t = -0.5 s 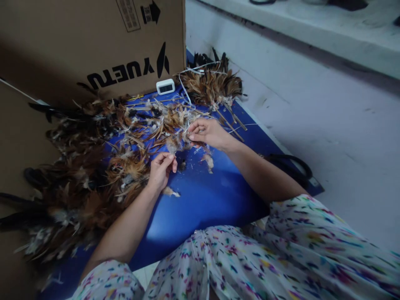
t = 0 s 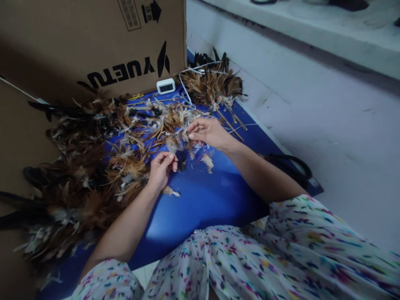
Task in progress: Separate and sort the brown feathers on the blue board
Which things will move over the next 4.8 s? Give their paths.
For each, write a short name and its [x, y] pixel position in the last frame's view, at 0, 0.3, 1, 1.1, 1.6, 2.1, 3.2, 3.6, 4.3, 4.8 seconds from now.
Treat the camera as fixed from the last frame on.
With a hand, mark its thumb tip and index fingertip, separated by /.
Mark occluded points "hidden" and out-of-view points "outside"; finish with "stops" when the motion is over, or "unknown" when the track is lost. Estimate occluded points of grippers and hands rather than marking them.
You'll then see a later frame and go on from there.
gray-brown downy feather: [184, 138] [184, 138] [181, 141] [181, 140] [183, 141] [182, 145] [181, 157] [182, 152] [182, 147] [187, 138]
right hand: [187, 137]/[189, 132] [186, 135]/[190, 130] [182, 139]/[186, 134] [183, 137]/[187, 133] [184, 137]/[188, 133] [183, 141]/[182, 145] [187, 158]/[184, 160] [189, 154]/[187, 156] [182, 150]/[188, 153] [192, 126]/[196, 130]

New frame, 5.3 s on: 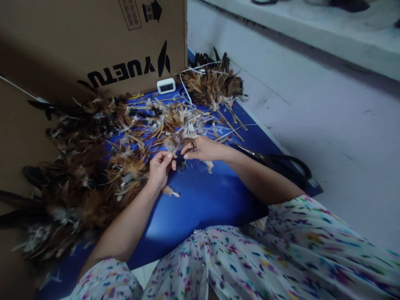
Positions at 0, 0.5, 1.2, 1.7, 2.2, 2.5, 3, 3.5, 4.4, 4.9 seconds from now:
small bunch of brown feathers: [171, 144] [175, 146] [177, 146] [178, 147] [177, 145] [178, 144] [179, 143] [179, 144] [175, 144] [171, 142]
left hand: [174, 154]/[171, 157] [178, 157]/[175, 161] [178, 157]/[176, 161] [177, 157]/[178, 162] [178, 157]/[176, 160] [178, 157]/[177, 160] [178, 157]/[178, 160] [178, 158]/[180, 161] [177, 158]/[175, 160] [174, 156]/[170, 157]
right hand: [185, 157]/[182, 155] [175, 157]/[181, 158] [174, 156]/[179, 157] [175, 156]/[181, 157] [174, 155]/[183, 155] [173, 153]/[181, 155] [173, 154]/[178, 155] [174, 155]/[180, 158] [182, 149]/[180, 142] [202, 132]/[198, 133]

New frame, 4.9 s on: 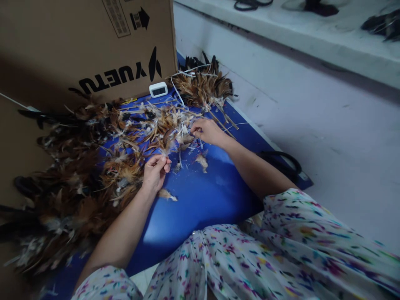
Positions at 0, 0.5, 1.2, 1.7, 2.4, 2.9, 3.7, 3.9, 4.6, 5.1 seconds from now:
small bunch of brown feathers: [165, 145] [165, 145] [166, 147] [169, 149] [173, 152] [172, 150] [173, 148] [174, 147] [163, 142] [163, 142]
golden-brown feather: [188, 137] [188, 138] [180, 136] [174, 144] [177, 150] [176, 149] hidden hidden hidden hidden
right hand: [196, 133]/[191, 134] [193, 136]/[192, 139] [181, 135]/[183, 134] [177, 147]/[176, 146] [177, 153]/[176, 155] [173, 154]/[173, 154] [173, 149]/[175, 148] [174, 139]/[178, 138] [188, 151]/[186, 151] [190, 144]/[188, 145]

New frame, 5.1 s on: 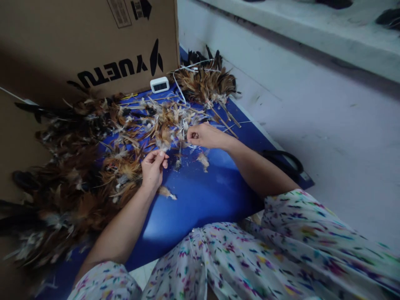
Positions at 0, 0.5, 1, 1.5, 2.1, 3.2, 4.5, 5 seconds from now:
small bunch of brown feathers: [164, 139] [167, 142] [169, 143] [172, 141] [172, 142] [170, 143] [175, 142] [175, 142]
small brown feather: [186, 140] [175, 137] [173, 143] hidden hidden hidden hidden hidden
left hand: [165, 153]/[163, 154] [167, 152]/[167, 154] [169, 154]/[169, 156] [171, 154]/[170, 157] [170, 155]/[171, 157] [167, 153]/[166, 154] [174, 158]/[175, 160] [174, 158]/[175, 162]
right hand: [191, 141]/[189, 142] [177, 141]/[180, 138] [173, 149]/[170, 149] [172, 150]/[170, 152] [173, 151]/[170, 154] [169, 155]/[171, 152] [170, 153]/[174, 154] [172, 154]/[176, 157]

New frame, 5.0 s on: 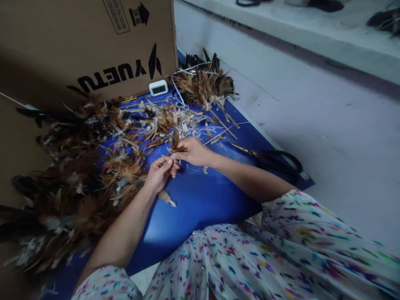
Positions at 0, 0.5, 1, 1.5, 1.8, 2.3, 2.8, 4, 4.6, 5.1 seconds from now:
slender brown feather: hidden [201, 133] [202, 133] [197, 129] [194, 125] [191, 128] [175, 147] hidden hidden hidden
right hand: [171, 156]/[175, 159] [198, 121]/[197, 120] [207, 127]/[207, 128] [200, 121]/[203, 121] [198, 127]/[198, 119] [194, 123]/[195, 124] [185, 147]/[180, 150] [177, 157]/[176, 157] [174, 158]/[173, 159] [196, 124]/[193, 123]

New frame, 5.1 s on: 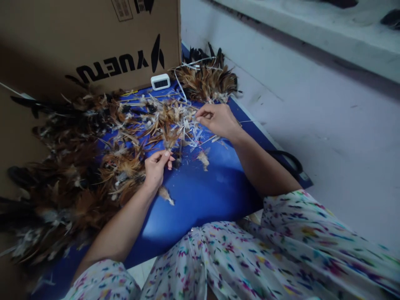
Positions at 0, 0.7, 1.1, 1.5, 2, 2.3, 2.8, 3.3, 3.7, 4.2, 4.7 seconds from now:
narrow reddish-brown feather: hidden hidden [185, 140] [184, 137] [180, 134] [179, 132] [175, 142] hidden hidden hidden hidden
right hand: [199, 120]/[196, 119] [190, 131]/[185, 130] [191, 143]/[189, 144] [192, 138]/[191, 140] [188, 132]/[185, 133] [184, 129]/[187, 129] [175, 146]/[175, 146] [174, 149]/[171, 149] [174, 150]/[171, 151] [174, 152]/[171, 154] [174, 152]/[171, 154]

